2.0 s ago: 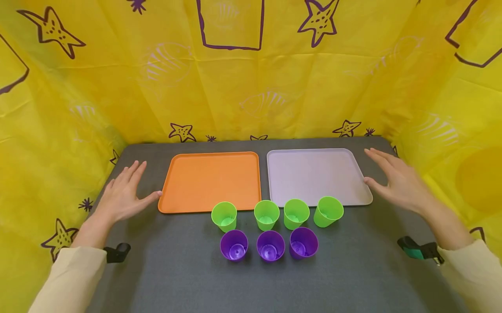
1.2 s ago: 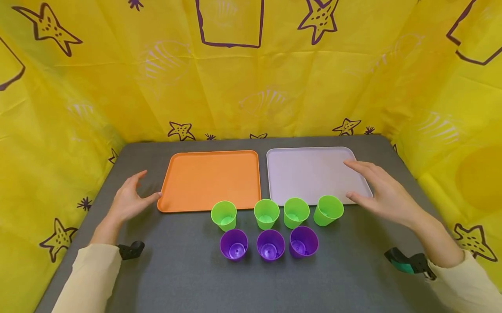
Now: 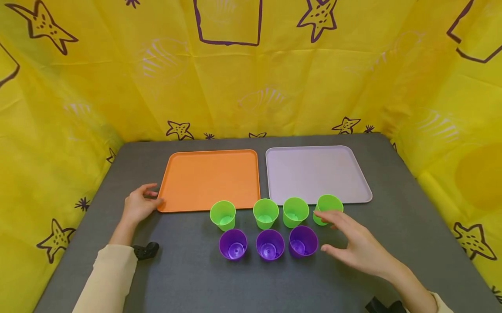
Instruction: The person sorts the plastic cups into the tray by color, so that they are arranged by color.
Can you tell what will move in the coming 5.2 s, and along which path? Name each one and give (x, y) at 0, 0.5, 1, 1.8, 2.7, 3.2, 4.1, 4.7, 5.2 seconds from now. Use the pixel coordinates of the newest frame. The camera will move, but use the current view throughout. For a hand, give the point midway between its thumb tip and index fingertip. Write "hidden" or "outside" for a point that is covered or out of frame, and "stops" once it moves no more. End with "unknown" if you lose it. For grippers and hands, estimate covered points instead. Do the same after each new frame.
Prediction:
purple plastic cup: (303, 242) (303, 242) (303, 242) (305, 243) (312, 218) (285, 187) (226, 154) (197, 157) (185, 164)
right hand: (317, 233) (308, 241) (304, 243) (304, 245) (312, 221) (285, 186) (223, 148) (191, 150) (177, 157)

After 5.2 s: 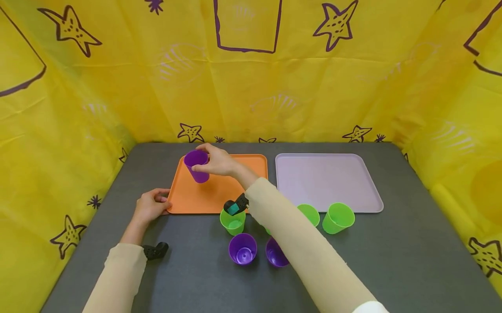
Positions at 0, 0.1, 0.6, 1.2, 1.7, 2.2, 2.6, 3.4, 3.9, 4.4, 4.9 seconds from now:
purple plastic cup: (198, 166) (196, 167) (190, 175) (188, 180) stops
right hand: (191, 159) (189, 160) (182, 169) (180, 174) (180, 166) (189, 159) (202, 171) (255, 224) (278, 243) (282, 252) (278, 254)

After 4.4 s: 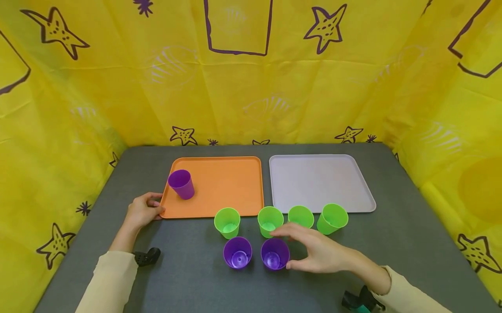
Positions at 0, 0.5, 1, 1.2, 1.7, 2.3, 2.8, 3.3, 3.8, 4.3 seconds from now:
purple plastic cup: (275, 254) (275, 255) (276, 256) (276, 257) (276, 259) (270, 236) (256, 209) (240, 184) (224, 173) (213, 172)
right hand: (277, 254) (273, 256) (272, 256) (272, 258) (273, 258) (268, 233) (254, 206) (238, 179) (220, 167) (208, 164)

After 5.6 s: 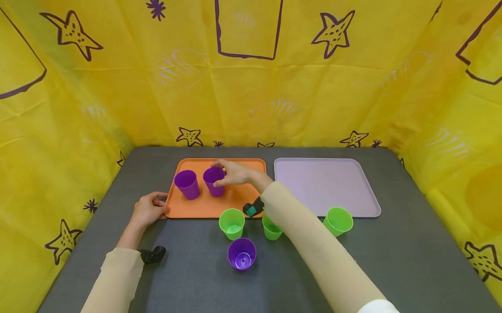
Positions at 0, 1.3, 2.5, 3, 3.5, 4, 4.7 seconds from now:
right hand: (208, 176) (204, 170) (218, 227) (231, 249) (234, 255) stops

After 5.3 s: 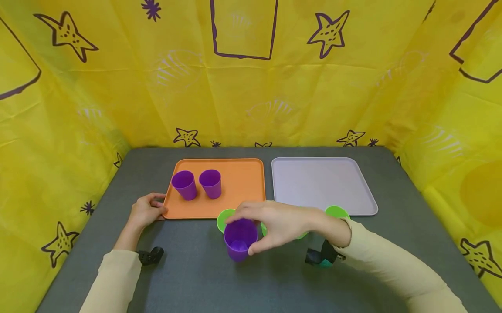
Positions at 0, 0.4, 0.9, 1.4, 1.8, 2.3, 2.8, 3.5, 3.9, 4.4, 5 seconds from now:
purple plastic cup: (240, 239) (240, 206) (237, 181) (236, 175) (236, 177) (238, 178) stops
right hand: (234, 240) (233, 206) (231, 178) (230, 170) (229, 171) (232, 172) (231, 176) (230, 175) (233, 169) (243, 162) (278, 151)

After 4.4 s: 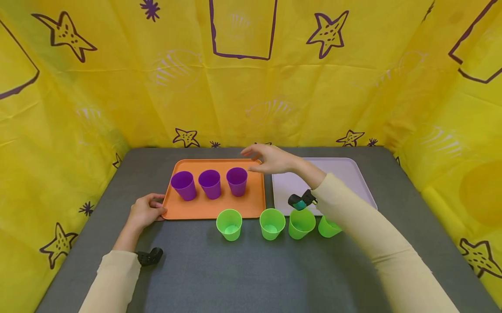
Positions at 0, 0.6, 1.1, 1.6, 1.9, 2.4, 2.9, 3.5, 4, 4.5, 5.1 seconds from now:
left hand: (161, 205) (161, 205) (161, 206) (161, 206) (161, 206) (161, 206) (161, 206) (160, 205) (159, 203) (166, 202) (200, 206)
right hand: (242, 162) (278, 151) (315, 153) (344, 165) (362, 175) (375, 192) (375, 201) stops

